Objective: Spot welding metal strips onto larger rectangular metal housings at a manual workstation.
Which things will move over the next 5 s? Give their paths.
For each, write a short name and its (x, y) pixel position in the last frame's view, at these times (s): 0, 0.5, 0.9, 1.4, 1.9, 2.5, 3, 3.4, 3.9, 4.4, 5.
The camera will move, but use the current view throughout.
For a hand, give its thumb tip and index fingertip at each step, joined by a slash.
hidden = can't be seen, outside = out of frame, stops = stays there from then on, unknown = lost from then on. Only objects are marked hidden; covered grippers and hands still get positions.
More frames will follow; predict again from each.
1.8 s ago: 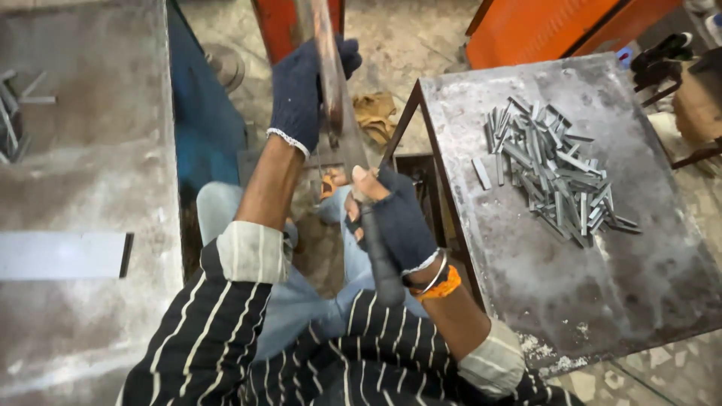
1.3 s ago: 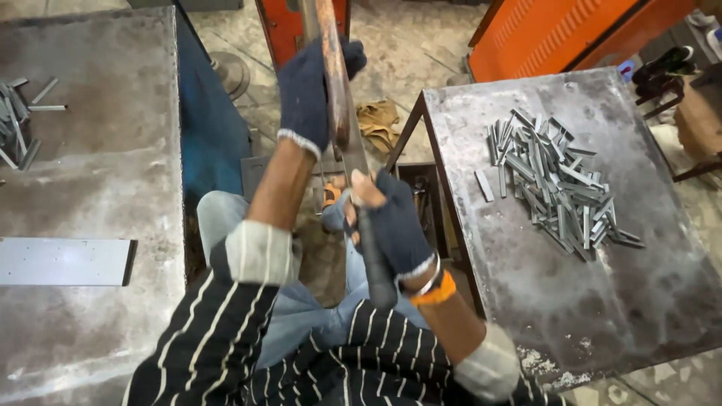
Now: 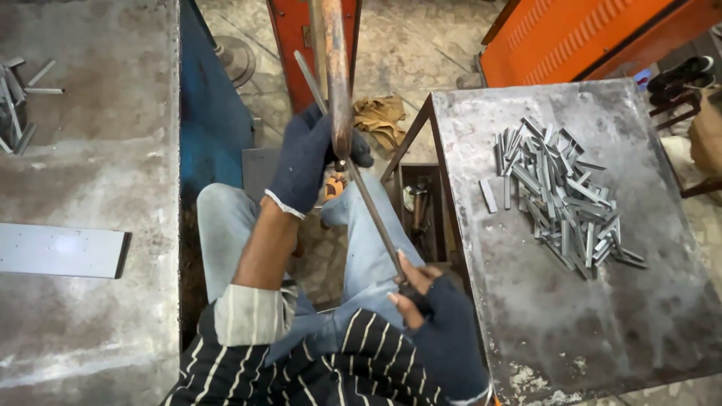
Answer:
long metal file with black handle: (362, 187) (361, 126) (466, 174) (476, 158) stops
small flat metal spacer: (489, 195) (489, 195) (489, 195) (505, 188) (451, 173) (148, 295) (179, 264) (218, 237) (388, 202) (531, 191) hidden
rectangular metal housing: (59, 250) (59, 250) (59, 250) (59, 250) (59, 250) (59, 250) (156, 278) (128, 242) (271, 212) (388, 236) (406, 237)
left hand: (332, 103)/(345, 113) (281, 106)/(290, 103) (395, 219)/(402, 219) (378, 206)/(385, 205) (281, 191)/(290, 187) (148, 264)/(125, 265) (160, 251)/(154, 254) (114, 238)/(87, 227) (251, 204)/(251, 188) (369, 217)/(369, 208) (389, 217)/(388, 210)
right hand: (393, 294)/(400, 251) (393, 218)/(401, 182) (462, 228)/(473, 206) (485, 194)/(495, 197) (452, 182)/(458, 174) (219, 282)/(217, 274) (253, 252)/(252, 243) (273, 233)/(273, 224) (391, 210)/(390, 207) (513, 192)/(521, 196) (525, 207)/(536, 214)

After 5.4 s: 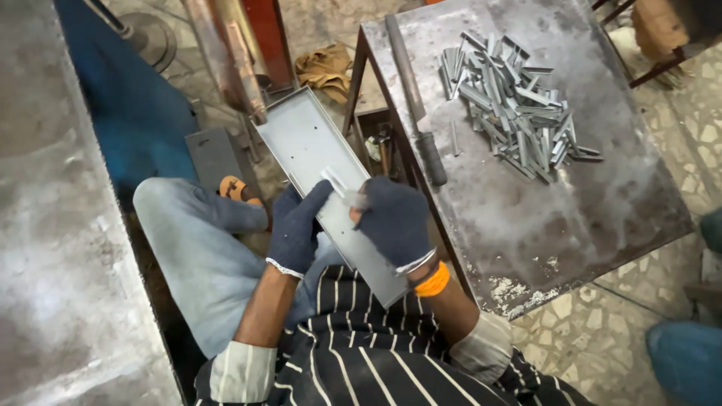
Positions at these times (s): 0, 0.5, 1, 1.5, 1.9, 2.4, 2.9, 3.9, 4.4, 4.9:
rectangular metal housing: (332, 192) (286, 209) (226, 223) (213, 201) (228, 180) (226, 185) (221, 169) (212, 156) (124, 218) outside
thin metal strip: (336, 183) (286, 204) (268, 186) (264, 143) (265, 117) (271, 123) (270, 103) (284, 134) hidden hidden
left hand: (321, 188)/(326, 177) (295, 214)/(289, 204) (251, 224)/(248, 214) (248, 197)/(233, 175) (243, 164)/(234, 143) (244, 169)/(237, 146) (242, 151)/(236, 130) (235, 127)/(228, 98) (169, 192)/(158, 177) outside
right hand: (356, 203)/(366, 197) (300, 209)/(299, 202) (273, 198)/(272, 172) (272, 169)/(274, 152) (273, 140)/(278, 132) (274, 144)/(293, 155) (277, 131)/(296, 135) (306, 186)/(301, 164) (228, 201)/(252, 199) (158, 341)/(166, 326)

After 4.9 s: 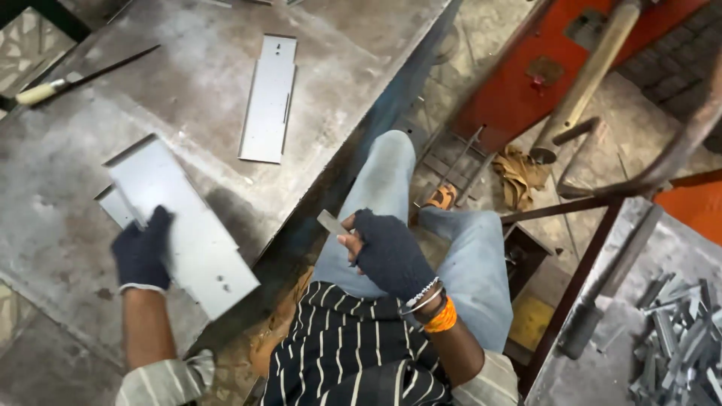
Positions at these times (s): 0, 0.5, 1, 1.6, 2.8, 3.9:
small flat metal spacer: (335, 227) (353, 234) (369, 235) (387, 231) hidden hidden
rectangular metal housing: (180, 223) (149, 251) (149, 251) (149, 251) hidden hidden
rectangular metal housing: (269, 99) (260, 107) (280, 141) (283, 171) (492, 249) (505, 235)
thin metal strip: (610, 326) (610, 326) (610, 326) (610, 326) (604, 329) (538, 260)
left hand: (169, 211)/(167, 215) (273, 159)/(261, 148) (273, 154)/(252, 165) (262, 160)/(232, 148) (475, 220)/(472, 208) (482, 226)/(481, 220)
right hand: (341, 235)/(347, 229) (355, 241)/(359, 240) (373, 243)/(375, 241) (391, 239)/(391, 238) (597, 328)/(610, 346) (525, 264)/(538, 270)

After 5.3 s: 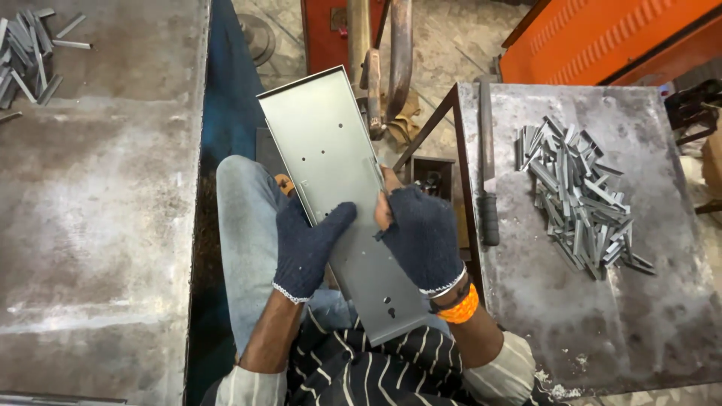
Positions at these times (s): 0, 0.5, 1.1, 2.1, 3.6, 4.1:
rectangular metal housing: (344, 203) (365, 193) (373, 204) (367, 146) outside outside
rectangular metal housing: hidden hidden hidden hidden (53, 273) (60, 259)
thin metal strip: (375, 174) (399, 144) (411, 157) (412, 151) hidden hidden
left hand: (349, 207)/(339, 192) (356, 174)/(353, 155) (365, 186)/(363, 169) (361, 123)/(362, 105) outside (168, 250)/(160, 251)
right hand: (381, 200)/(380, 168) (391, 169)/(407, 175) (397, 184)/(410, 190) (399, 184)/(411, 185) (269, 281)/(270, 278) (277, 276)/(279, 274)

